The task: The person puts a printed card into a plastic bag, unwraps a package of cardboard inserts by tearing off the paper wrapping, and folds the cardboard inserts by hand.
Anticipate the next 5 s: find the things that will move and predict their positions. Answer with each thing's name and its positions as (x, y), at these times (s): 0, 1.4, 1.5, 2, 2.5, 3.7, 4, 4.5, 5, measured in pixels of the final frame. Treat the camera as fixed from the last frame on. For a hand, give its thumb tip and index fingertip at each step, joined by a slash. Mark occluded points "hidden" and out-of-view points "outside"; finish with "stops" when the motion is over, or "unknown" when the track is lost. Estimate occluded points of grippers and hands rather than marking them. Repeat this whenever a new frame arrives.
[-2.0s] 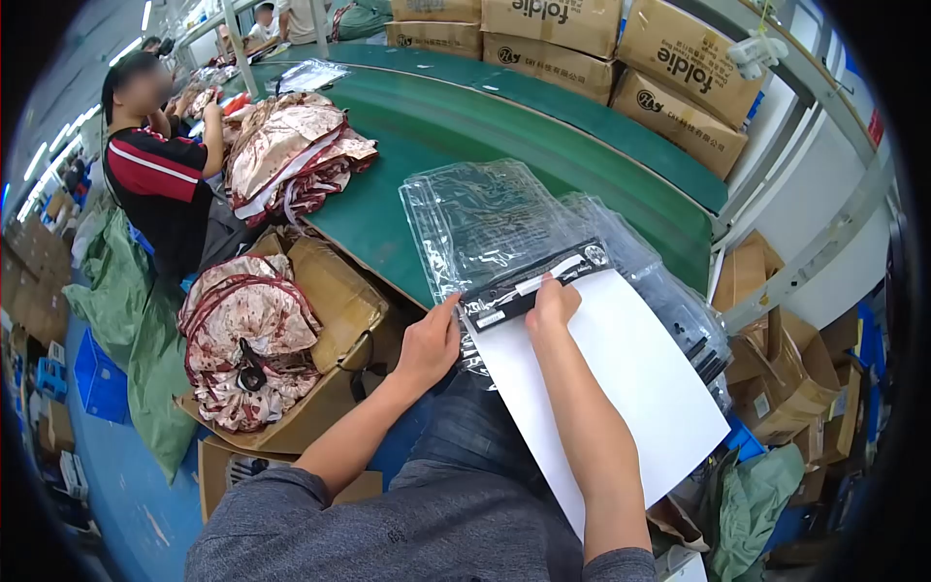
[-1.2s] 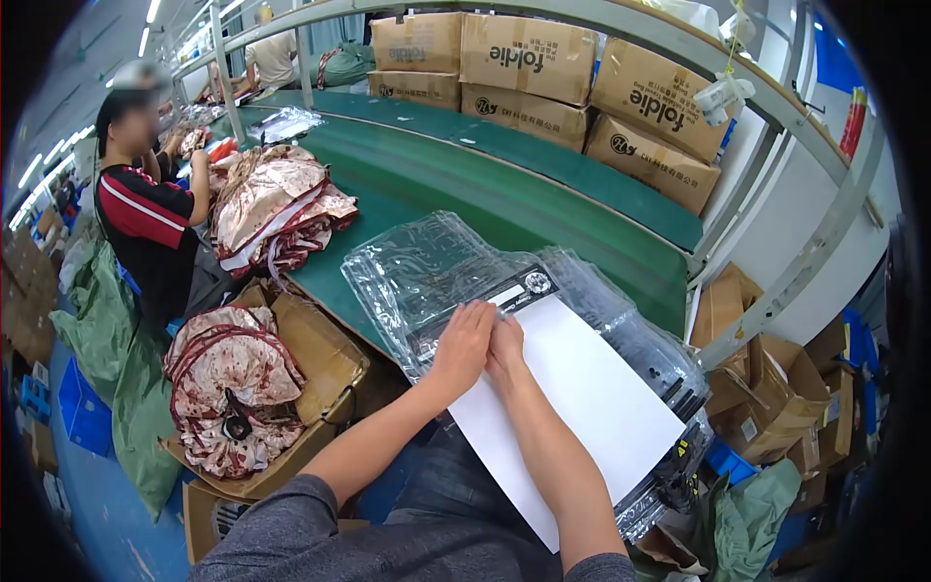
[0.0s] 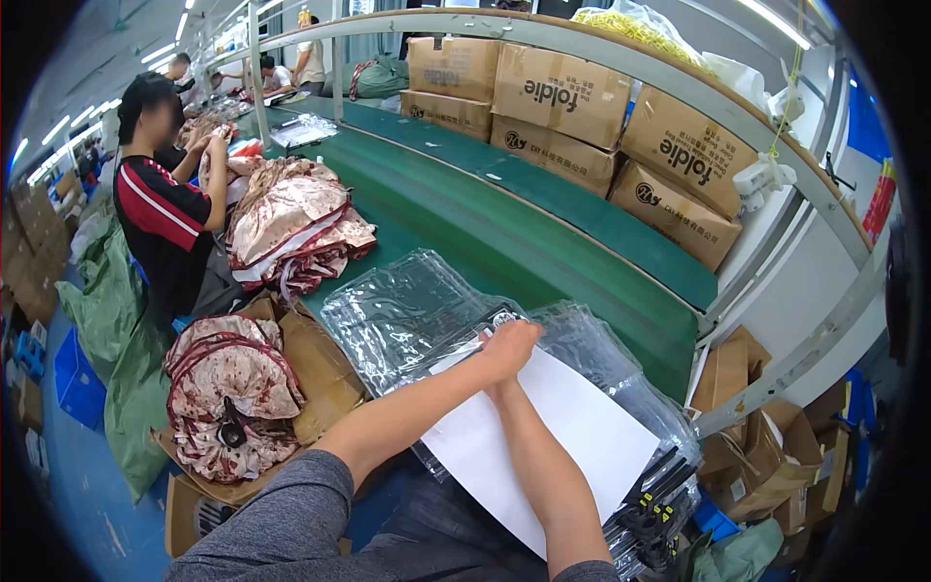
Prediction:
white printed card with black header: (531, 425) (504, 406) (503, 398) (511, 400) (494, 370) (476, 338) (475, 347) (476, 364) (471, 386)
clear plastic bag with warning text: (422, 342) (467, 305) (470, 299) (459, 298) (473, 315) (470, 337) (469, 346) (472, 360) (469, 377)
left hand: (524, 343)/(530, 340) (471, 390)/(496, 389) (479, 383)/(506, 384) (451, 383)/(481, 379) (479, 441)/(500, 427) (486, 467)/(486, 444) (407, 344)/(404, 334) (390, 284)/(385, 287) (390, 286)/(391, 287)
right hand: (500, 326)/(498, 333) (532, 304)/(518, 302) (524, 302)/(510, 303) (503, 298)/(491, 301) (491, 277)/(478, 277) (466, 243)/(449, 256) (467, 258)/(451, 272) (473, 273)/(463, 294) (481, 298)/(482, 310)

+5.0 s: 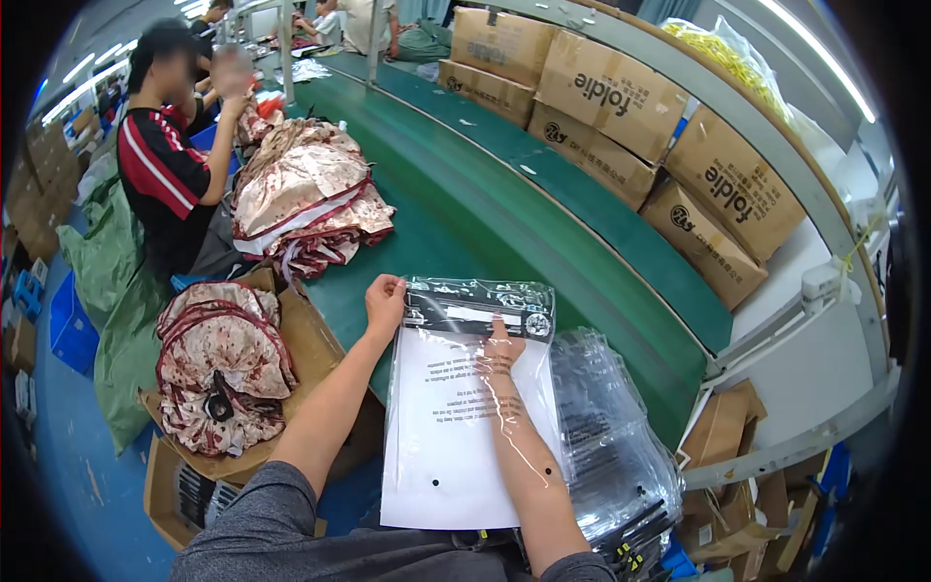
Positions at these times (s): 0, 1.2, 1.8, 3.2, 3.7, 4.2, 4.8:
white printed card with black header: (473, 404) (473, 411) (479, 401) (472, 170) (451, 173) (443, 179) (443, 179)
clear plastic bag with warning text: (473, 396) (474, 399) (486, 396) (472, 174) (453, 177) (444, 181) (444, 181)
left hand: (403, 284)/(403, 286) (416, 302)/(407, 284) (480, 464)/(509, 440) (430, 185)/(426, 191) (428, 185)/(415, 189) (467, 466)/(498, 431) outside
right hand: (499, 314)/(498, 325) (512, 326)/(494, 342) (506, 307)/(484, 321) (556, 259)/(544, 259) (678, 447)/(671, 442) (480, 483)/(507, 425) outside

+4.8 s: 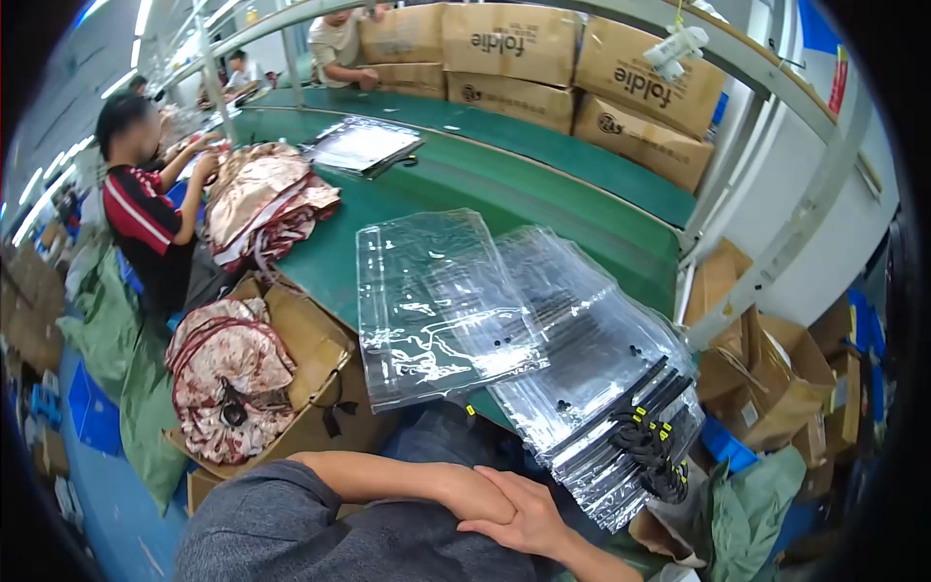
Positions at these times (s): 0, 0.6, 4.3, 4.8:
left hand: (471, 525)/(487, 525) (491, 536)/(504, 529) unknown
right hand: (462, 522)/(474, 470) (481, 518)/(476, 492) unknown

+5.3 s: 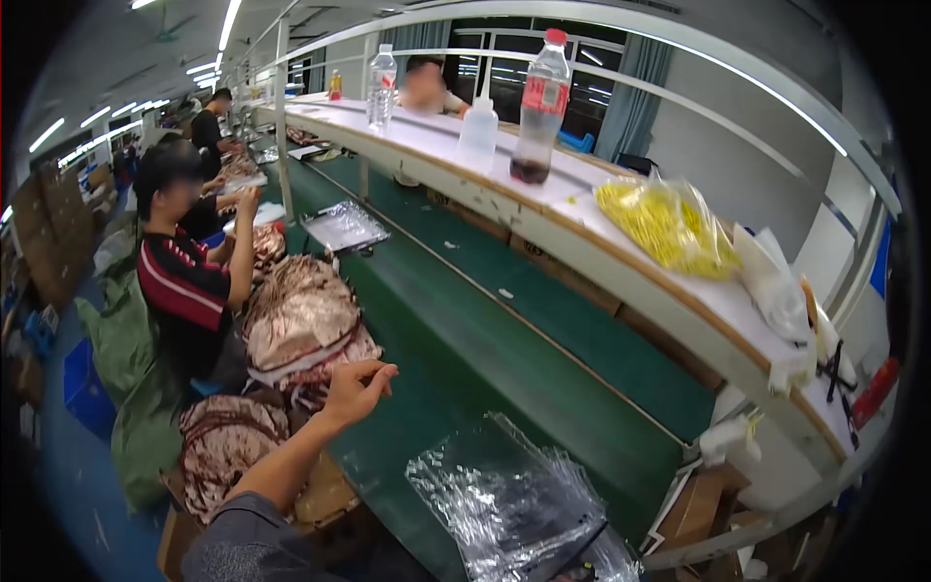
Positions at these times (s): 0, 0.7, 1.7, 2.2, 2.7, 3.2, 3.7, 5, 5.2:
clear plastic bag with warning text: (502, 498) (506, 488) (513, 539) (555, 554) stops
left hand: (388, 375)/(393, 379) (433, 518)/(442, 502) (444, 533)/(456, 519) (476, 535)/(490, 521) outside outside unknown
right hand: outside/(556, 581) outside (589, 581)/(611, 564) outside unknown

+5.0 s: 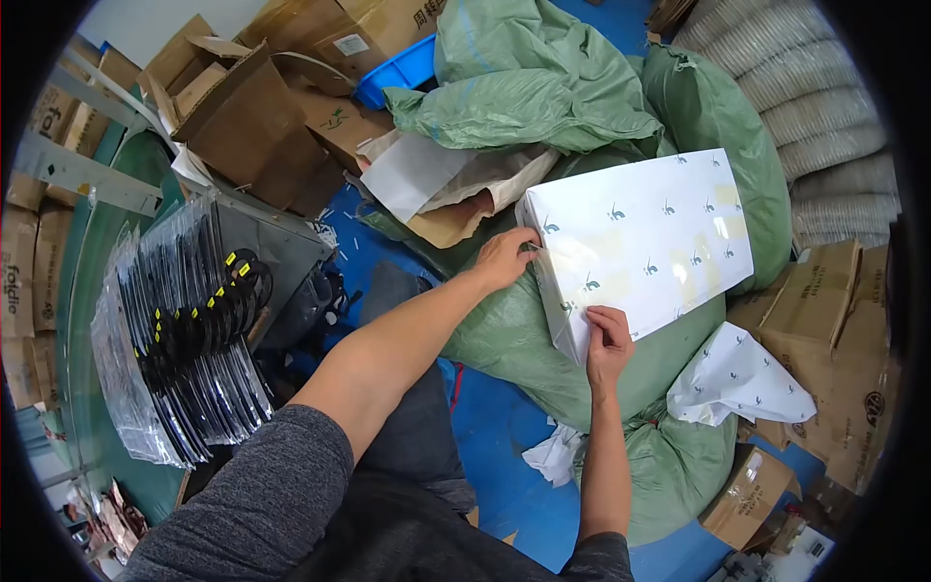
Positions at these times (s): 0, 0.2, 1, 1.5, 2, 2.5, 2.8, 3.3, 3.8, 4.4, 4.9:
left hand: (532, 256)/(535, 245) (534, 264)/(535, 255) (548, 264)/(537, 260) (548, 249)/(535, 258) (524, 197)/(523, 200) (521, 200)/(517, 205) (517, 197)/(513, 198) (497, 194)/(500, 201) (478, 234)/(477, 235) (511, 216)/(515, 209) (515, 207)/(517, 209)
right hand: (592, 323)/(589, 313) (587, 315)/(587, 300) (539, 228)/(558, 205) (565, 230)/(567, 207) (548, 194)/(546, 181) (542, 195)/(540, 189) (538, 192)/(537, 186) stops

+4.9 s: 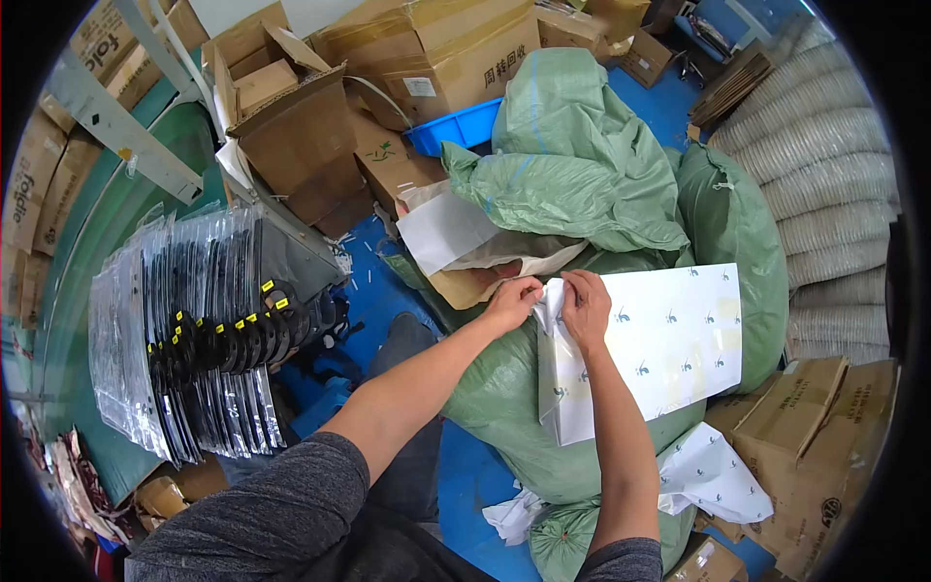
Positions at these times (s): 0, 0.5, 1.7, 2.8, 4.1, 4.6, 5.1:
left hand: (540, 294)/(541, 295) (545, 296)/(546, 299) (554, 320)/(554, 317) (561, 333)/(550, 323) (570, 300)/(585, 292) (571, 314)/(588, 304) (570, 321)/(599, 313)
right hand: (569, 288)/(565, 278) (569, 287)/(565, 278) (592, 305)/(598, 291) (583, 308)/(593, 290) (575, 329)/(573, 326) (592, 359)/(591, 346) (592, 342)/(594, 333)

